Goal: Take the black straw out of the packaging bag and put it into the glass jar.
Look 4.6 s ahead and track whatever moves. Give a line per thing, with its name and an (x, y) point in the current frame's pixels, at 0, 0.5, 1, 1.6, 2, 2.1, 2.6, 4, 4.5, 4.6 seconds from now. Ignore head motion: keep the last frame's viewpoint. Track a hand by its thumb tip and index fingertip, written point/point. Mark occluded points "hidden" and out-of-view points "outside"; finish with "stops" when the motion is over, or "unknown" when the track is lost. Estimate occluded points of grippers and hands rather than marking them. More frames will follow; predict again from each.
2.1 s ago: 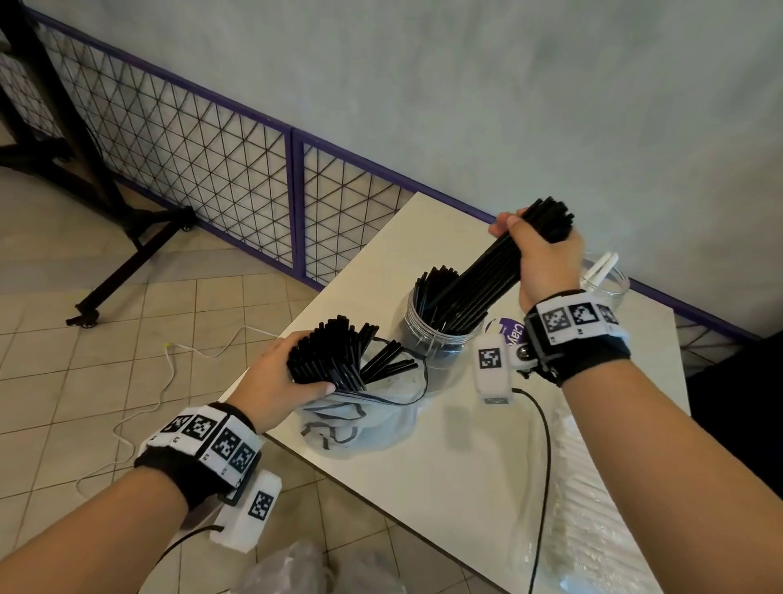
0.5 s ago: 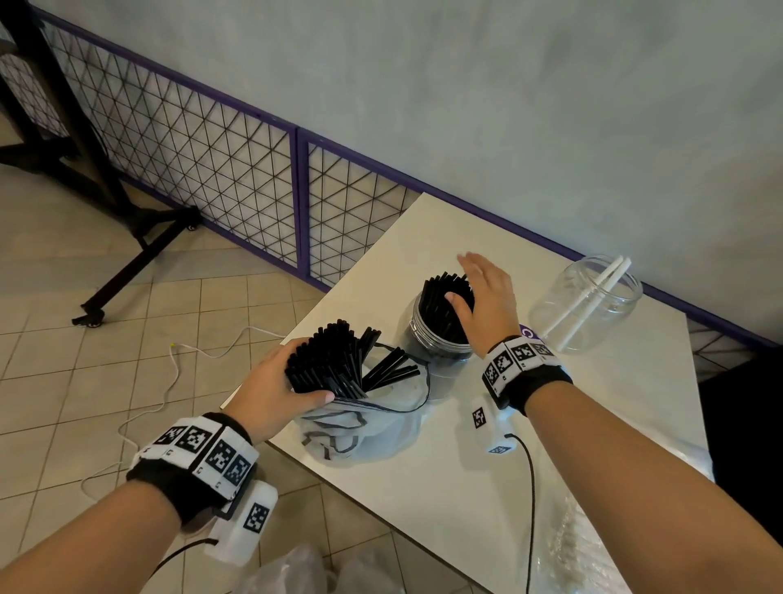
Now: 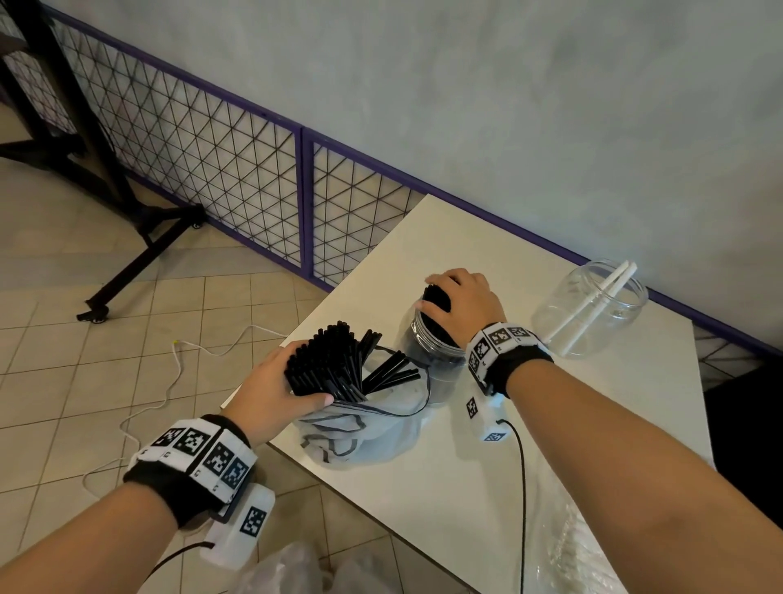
bundle of black straws: hidden hidden hidden hidden hidden hidden (360, 357) (540, 257) (494, 273) (476, 291)
right hand: (422, 299)/(430, 278) (442, 289)/(453, 260) (449, 277)/(452, 267) (451, 275)/(459, 256) (418, 392)/(422, 332) (388, 401)/(418, 338) (341, 372)/(349, 329) (551, 215)/(559, 215) (473, 251)/(485, 249) (461, 258)/(479, 246)

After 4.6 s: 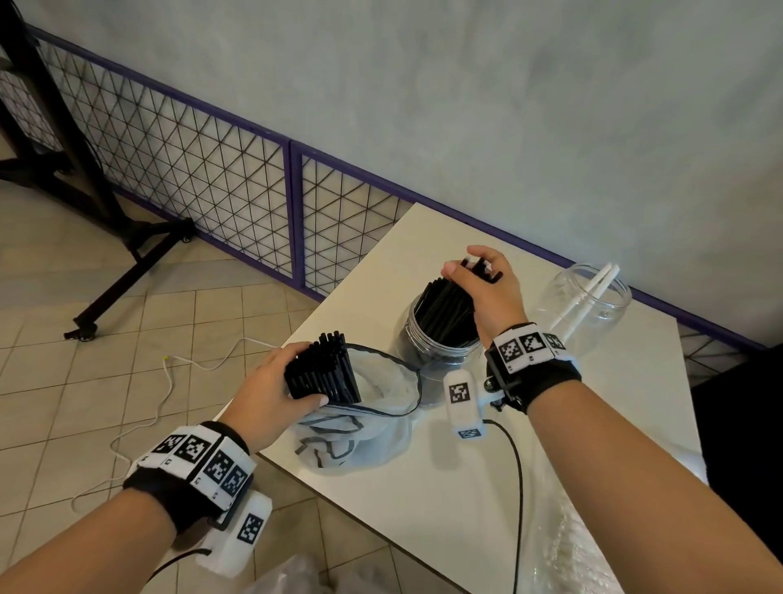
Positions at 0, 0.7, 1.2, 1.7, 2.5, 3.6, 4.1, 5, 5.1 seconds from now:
bundle of black straws: hidden hidden hidden hidden hidden hidden (353, 376) (369, 380) (370, 379)
left hand: (323, 397)/(314, 343) (322, 395)/(314, 344) (325, 392)/(315, 340) (324, 393)/(314, 341) (320, 392)/(309, 339) (323, 397)/(319, 345) (326, 405)/(324, 364) (345, 393)/(339, 378) (341, 393)/(340, 379)
right hand: (447, 265)/(464, 253) (418, 309)/(415, 280) (437, 306)/(420, 278) (417, 307)/(431, 263) (424, 294)/(440, 263) (330, 404)/(354, 336) (319, 411)/(335, 370) (342, 399)/(346, 375) (345, 393)/(346, 372)

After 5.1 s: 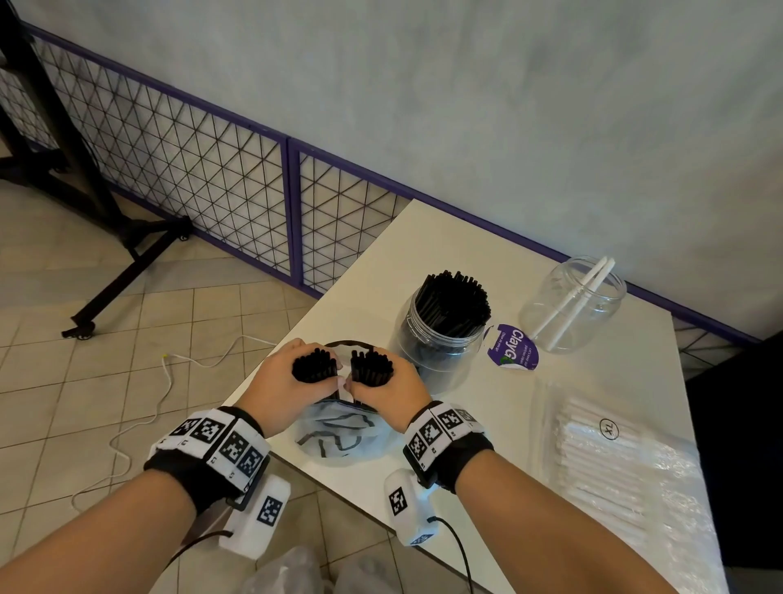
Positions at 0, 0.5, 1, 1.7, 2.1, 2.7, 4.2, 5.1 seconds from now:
bundle of black straws: (371, 370) (379, 390) (382, 383) (504, 275) (492, 251) (472, 253) (468, 288) hidden
left hand: (342, 383)/(342, 369) (344, 383)/(343, 367) (344, 379)/(346, 363) (349, 374)/(345, 365) stops
right hand: (346, 383)/(347, 363) (355, 407)/(359, 403) (357, 405)/(363, 404) (457, 295)/(455, 296) (449, 270)/(454, 267) (433, 277)/(443, 269) (473, 243)/(474, 244) (440, 272)/(431, 268)

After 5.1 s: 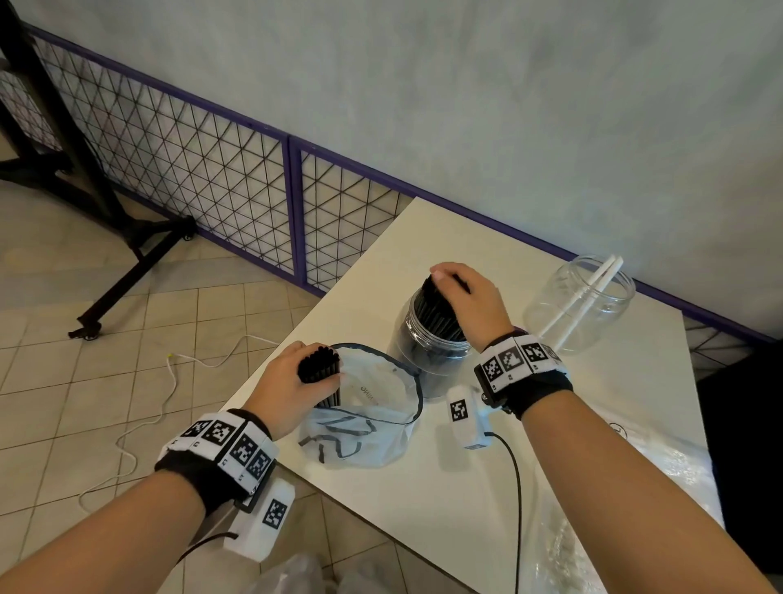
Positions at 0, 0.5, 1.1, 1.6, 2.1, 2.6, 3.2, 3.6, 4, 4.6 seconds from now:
right hand: (439, 275)/(430, 271) (442, 295)/(436, 280) (413, 314)/(424, 267) (416, 302)/(435, 251) (414, 301)/(429, 271) (418, 298)/(432, 271) (434, 333)/(438, 325) (422, 316)/(425, 322) (440, 312)/(442, 315) (455, 281)/(475, 257)

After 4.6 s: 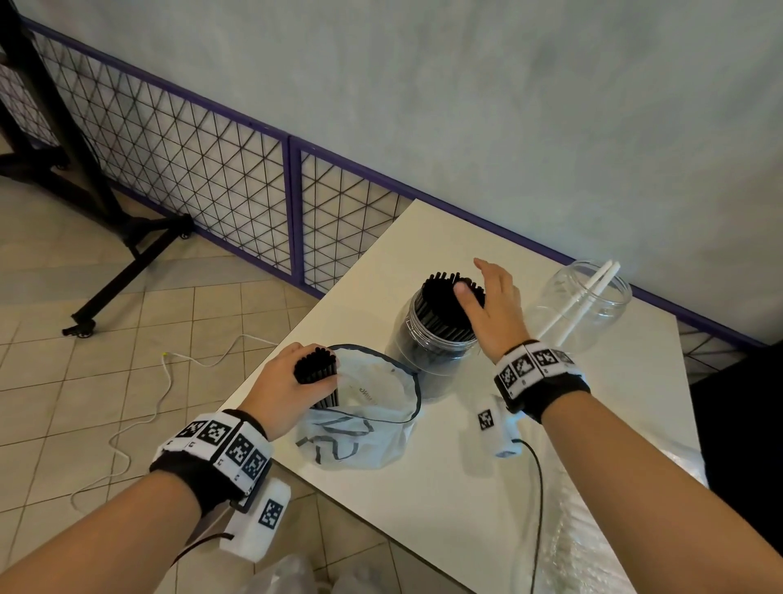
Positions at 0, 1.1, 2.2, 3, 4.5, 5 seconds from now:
bundle of black straws: (317, 371) (317, 365) (396, 374) (466, 331) (439, 353) (443, 342)
left hand: (340, 380)/(341, 368) (341, 371)/(341, 357) (324, 410)/(334, 365) (352, 418)/(361, 367) (495, 343)/(483, 338) (493, 339)/(488, 331)
right hand: (456, 283)/(476, 259) (395, 309)/(412, 264) (367, 378)/(374, 379) (409, 354)/(413, 356) (397, 406)/(398, 378) (403, 378)/(411, 340)

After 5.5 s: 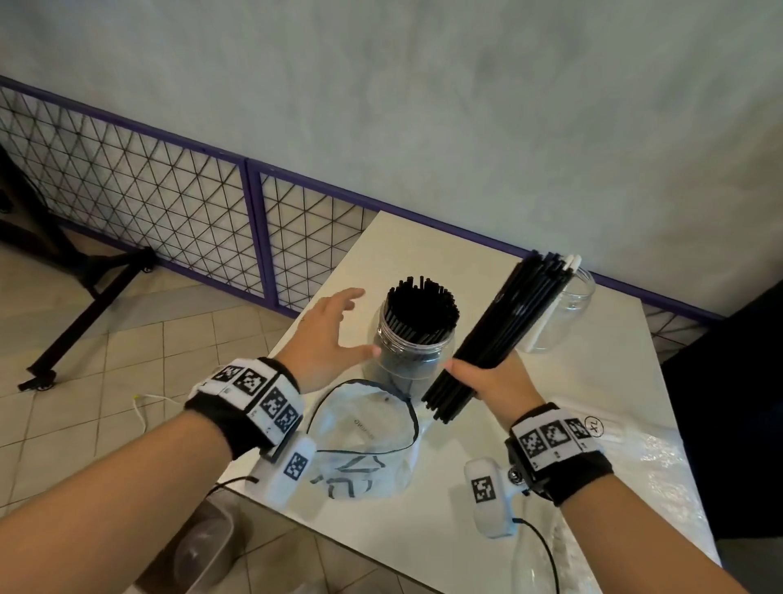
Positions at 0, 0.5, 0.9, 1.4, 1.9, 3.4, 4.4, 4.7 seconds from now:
bundle of black straws: (497, 334) (502, 294) (471, 271) (462, 274) (454, 285) (423, 310) hidden hidden
left hand: (383, 349)/(367, 290) (431, 329)/(416, 250) (411, 307)/(411, 253) (412, 307)/(411, 258) (403, 319)/(394, 278) (409, 338)/(398, 297) stops
right hand: (444, 360)/(459, 356) (448, 316)/(460, 316) (424, 290)/(433, 288) (418, 297)/(428, 288) (404, 314)/(445, 289) (430, 285)/(407, 286) (416, 300)/(408, 296) (401, 331)/(392, 301)

